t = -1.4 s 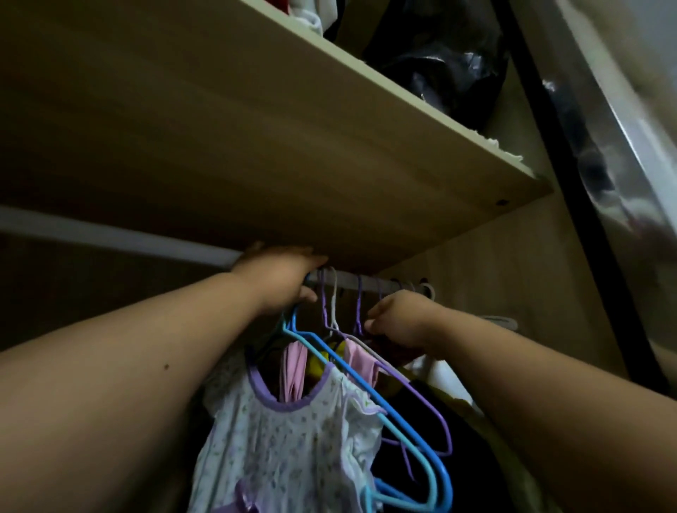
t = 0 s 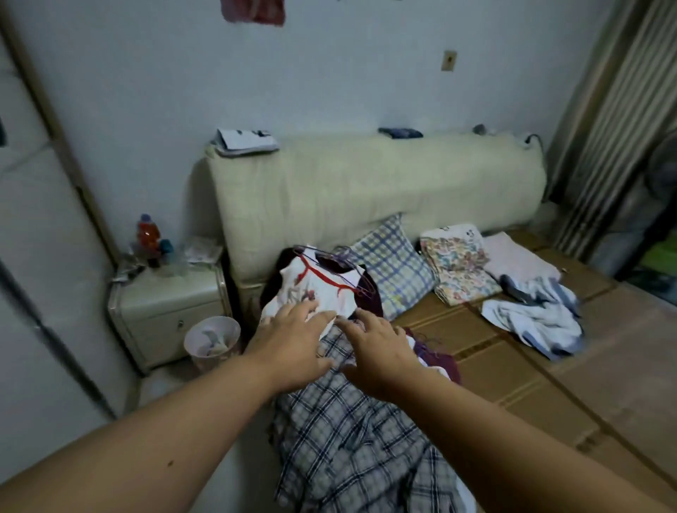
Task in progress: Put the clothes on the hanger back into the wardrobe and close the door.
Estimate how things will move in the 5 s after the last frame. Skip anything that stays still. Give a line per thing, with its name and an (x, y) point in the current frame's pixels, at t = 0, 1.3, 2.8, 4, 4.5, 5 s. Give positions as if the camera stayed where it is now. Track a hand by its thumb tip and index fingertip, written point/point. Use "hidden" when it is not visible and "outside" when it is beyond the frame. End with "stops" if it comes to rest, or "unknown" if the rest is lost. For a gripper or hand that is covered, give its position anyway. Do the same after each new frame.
plaid, white and maroon shirts on hangers: (365, 439) (401, 380) (401, 348) (277, 316) outside hidden
left hand: (336, 353)/(336, 301) (414, 350)/(417, 342) (428, 316)/(426, 323) (196, 163)/(208, 143) unknown
right hand: (340, 362)/(337, 310) (431, 356)/(442, 348) (424, 325)/(428, 336) (276, 191)/(291, 214) (21, 132)/(67, 182) unknown

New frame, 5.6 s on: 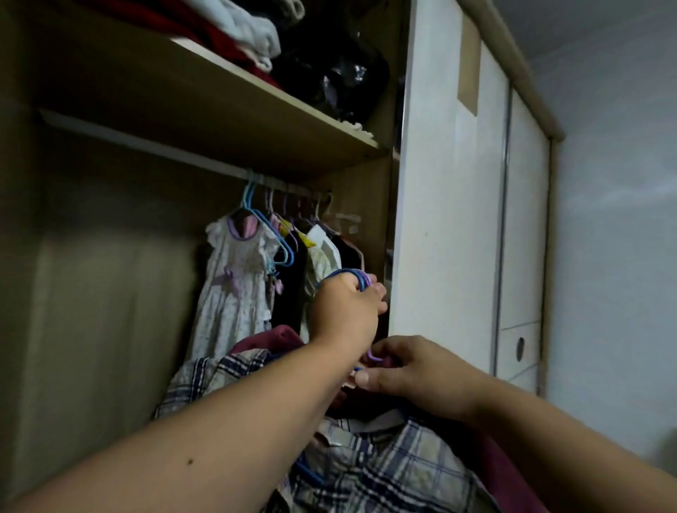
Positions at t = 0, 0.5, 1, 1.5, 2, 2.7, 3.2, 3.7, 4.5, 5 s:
plaid, white and maroon shirts on hangers: (365, 455) (303, 337) (247, 269) (224, 242) (199, 242) (199, 255) (219, 280) stops
left hand: (375, 282)/(383, 282) (302, 179)/(307, 179) (250, 163)/(252, 166) (239, 154)/(231, 152) (206, 168)/(188, 161) (178, 167)/(164, 149) (285, 212)/(286, 171) (551, 402)/(558, 347) outside outside
right hand: (346, 377)/(357, 369) (281, 238)/(291, 246) (231, 209)/(240, 214) (223, 189)/(227, 194) (199, 187)/(206, 203) (225, 195)/(233, 207) (286, 221)/(299, 181) (551, 401)/(557, 344) outside outside

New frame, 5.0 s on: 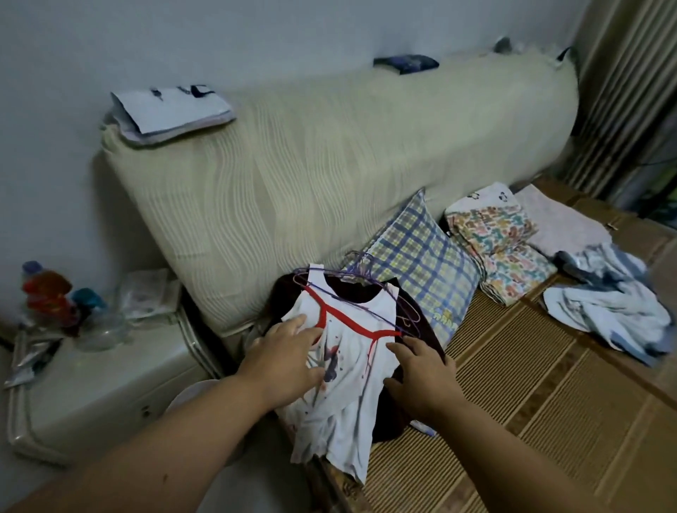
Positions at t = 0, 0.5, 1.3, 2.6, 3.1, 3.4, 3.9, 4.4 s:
white red-trimmed top on hangers: (344, 365) (344, 365) (346, 341) hidden hidden hidden hidden hidden
left hand: (328, 366)/(321, 317) (337, 297)/(334, 280) (351, 282)/(347, 270) unknown
right hand: (383, 374)/(387, 335) (377, 293)/(382, 278) (368, 279)/(371, 287) unknown

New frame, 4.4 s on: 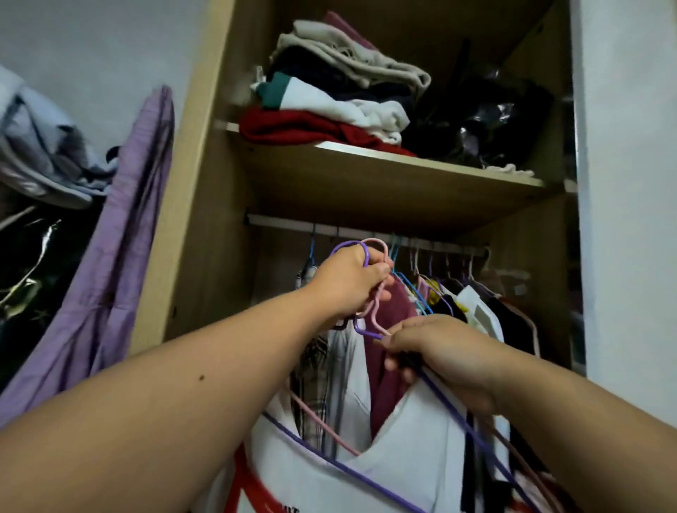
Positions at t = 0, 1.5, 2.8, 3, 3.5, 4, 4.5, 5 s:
white red-trimmed top on hangers: (349, 476) (291, 298) hidden hidden hidden hidden hidden hidden
left hand: (386, 263)/(397, 268) (295, 206)/(297, 212) unknown
right hand: (382, 347)/(381, 355) (286, 255)/(287, 256) unknown

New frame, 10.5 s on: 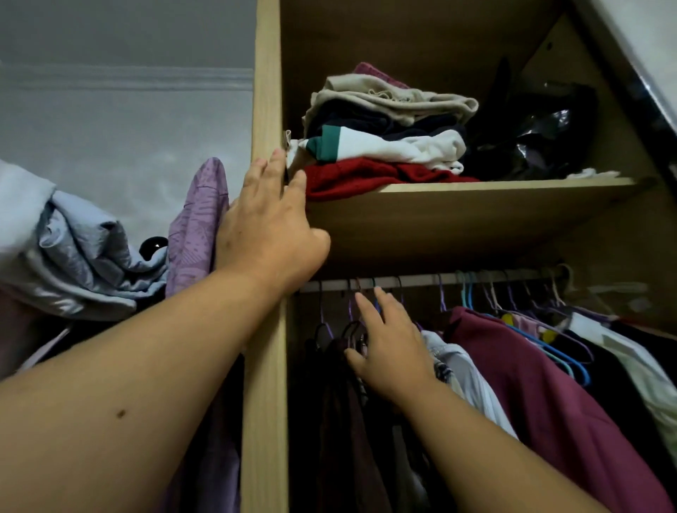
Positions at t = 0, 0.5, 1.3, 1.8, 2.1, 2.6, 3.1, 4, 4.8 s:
white sliding wardrobe door: (645, 48) (645, 48) outside outside outside outside (675, 289) (510, 307) (484, 319)
left hand: (317, 223)/(302, 155) (635, 366)/(615, 271) outside outside outside outside/(676, 336) (597, 415)/(563, 344) (429, 461)/(386, 372) (409, 459)/(350, 361)
right hand: (345, 344)/(357, 285) (624, 387)/(588, 330) outside outside outside outside (662, 436)/(628, 350) (491, 471)/(469, 382) (440, 477)/(419, 387)

